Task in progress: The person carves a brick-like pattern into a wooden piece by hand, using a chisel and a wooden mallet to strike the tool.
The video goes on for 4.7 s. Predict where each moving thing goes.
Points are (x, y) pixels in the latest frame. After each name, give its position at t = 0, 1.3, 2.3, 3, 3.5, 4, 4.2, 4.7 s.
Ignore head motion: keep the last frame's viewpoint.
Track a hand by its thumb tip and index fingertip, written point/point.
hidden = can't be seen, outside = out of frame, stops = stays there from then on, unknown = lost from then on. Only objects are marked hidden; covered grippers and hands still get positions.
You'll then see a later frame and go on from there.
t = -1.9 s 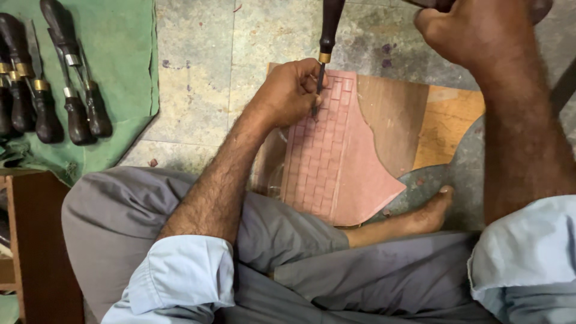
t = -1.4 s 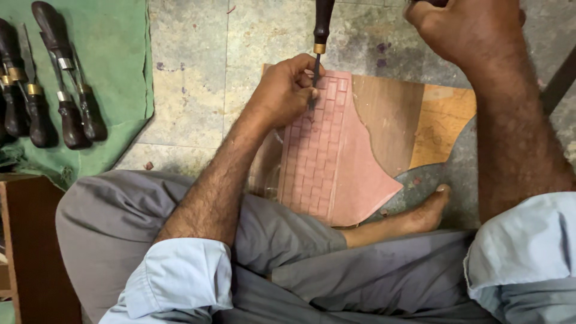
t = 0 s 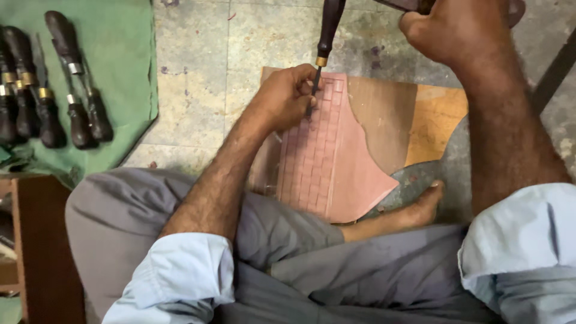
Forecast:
dark-handled chisel with brass ferrule: (323, 56) (283, 103) (307, 84) (316, 88) (269, 61) (93, 35) outside (35, 193)
wooden mallet: (423, 5) (453, 73) (443, 45) (405, 70) (396, 84) (403, 100) stops
left hand: (311, 98)/(318, 90) (307, 116)/(302, 114) (293, 107)/(292, 104) (317, 113)/(293, 109) (272, 79)/(263, 85) (128, 69)/(137, 57) (31, 152)/(64, 133) (77, 212)/(79, 184)
right hand: (412, 22)/(426, 6) (440, 98)/(499, 33) (427, 82)/(459, 24) (407, 101)/(423, 64) (395, 108)/(420, 74) (354, 162)/(365, 152) (353, 165)/(372, 155) (353, 164)/(369, 155)

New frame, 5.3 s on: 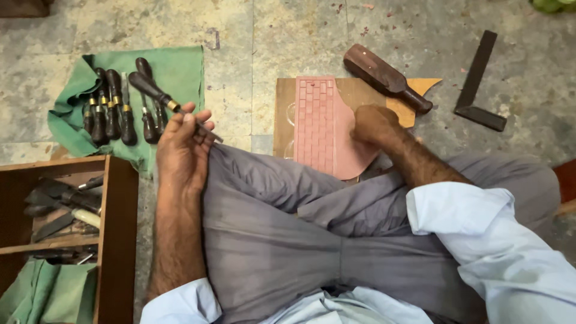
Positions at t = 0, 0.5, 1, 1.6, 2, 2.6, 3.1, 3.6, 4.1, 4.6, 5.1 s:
dark-handled chisel with brass ferrule: (171, 104) (279, 16) (305, 32) (289, 30) (306, 55) (303, 66) (312, 77) (310, 81) (307, 86) stops
wooden mallet: (385, 77) (385, 77) (387, 66) (392, 67) (392, 46) (391, 36) (371, 26) (355, 38) (356, 30) (356, 30) (354, 35)
left hand: (191, 115)/(193, 104) (284, 32)/(290, 24) (310, 50)/(314, 48) (301, 53)/(299, 41) (315, 76)/(316, 70) (311, 87)/(313, 77) (313, 93)/(314, 79) (315, 91)/(316, 90) stops
right hand: (354, 132)/(359, 125) (344, 97)/(338, 69) (387, 60)/(402, 38) (392, 88)/(415, 75) (392, 65)/(413, 40) (394, 46)/(400, 28) (386, 42)/(393, 9) (373, 42)/(375, 4) stops

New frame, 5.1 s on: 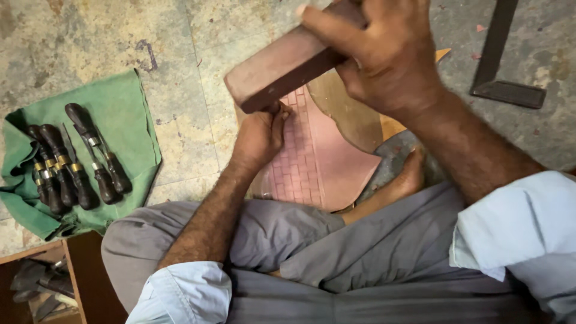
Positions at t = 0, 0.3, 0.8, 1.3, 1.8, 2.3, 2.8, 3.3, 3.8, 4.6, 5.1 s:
dark-handled chisel with brass ferrule: (272, 108) (271, 106) (269, 106) (218, 100) (235, 103) (240, 105) (254, 111) (259, 114) (252, 108) (244, 109) (251, 104)
wooden mallet: (308, 54) (304, 50) (308, 50) (333, 24) (316, 37) (294, 47) (282, 62) (288, 64) (287, 56) (323, 26) hidden
left hand: (283, 114)/(285, 112) (283, 115)/(285, 112) (282, 114)/(285, 111) (257, 104)/(249, 101) (268, 106)/(264, 105) (272, 109)/(268, 107) (279, 111)/(276, 112) (278, 110)/(274, 110) stops
right hand: (340, 54)/(321, 16) (341, 58)/(321, 15) (345, 55)/(325, 17) (357, 45)/(361, 16) (347, 59)/(342, 15) (339, 63)/(329, 12) (320, 66)/(304, 26) (320, 66)/(304, 27) (330, 62)/(309, 15) (350, 43)/(362, 10) unknown

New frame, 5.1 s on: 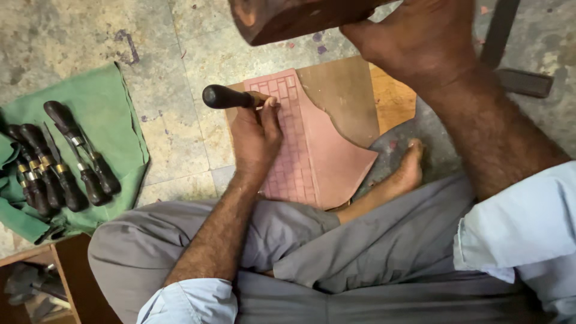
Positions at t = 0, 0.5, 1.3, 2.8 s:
dark-handled chisel with brass ferrule: (241, 99) (255, 97) (268, 103) (190, 40)
wooden mallet: hidden hidden (308, 41) outside
left hand: (271, 102)/(268, 102) (279, 104)/(273, 100) (285, 104)/(282, 104) (233, 65)/(214, 48)

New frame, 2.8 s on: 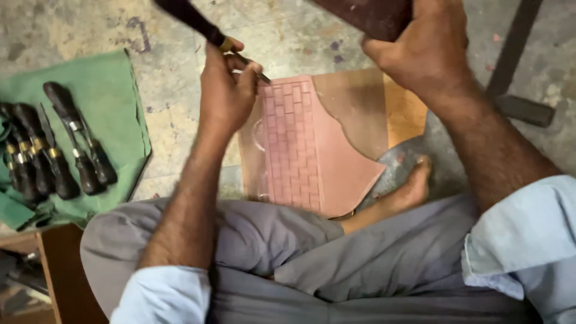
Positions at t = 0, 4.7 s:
dark-handled chisel with brass ferrule: (219, 39) (290, 49)
left hand: (255, 68)/(240, 50) (292, 92)/(290, 83)
right hand: (373, 39)/(392, 2) outside

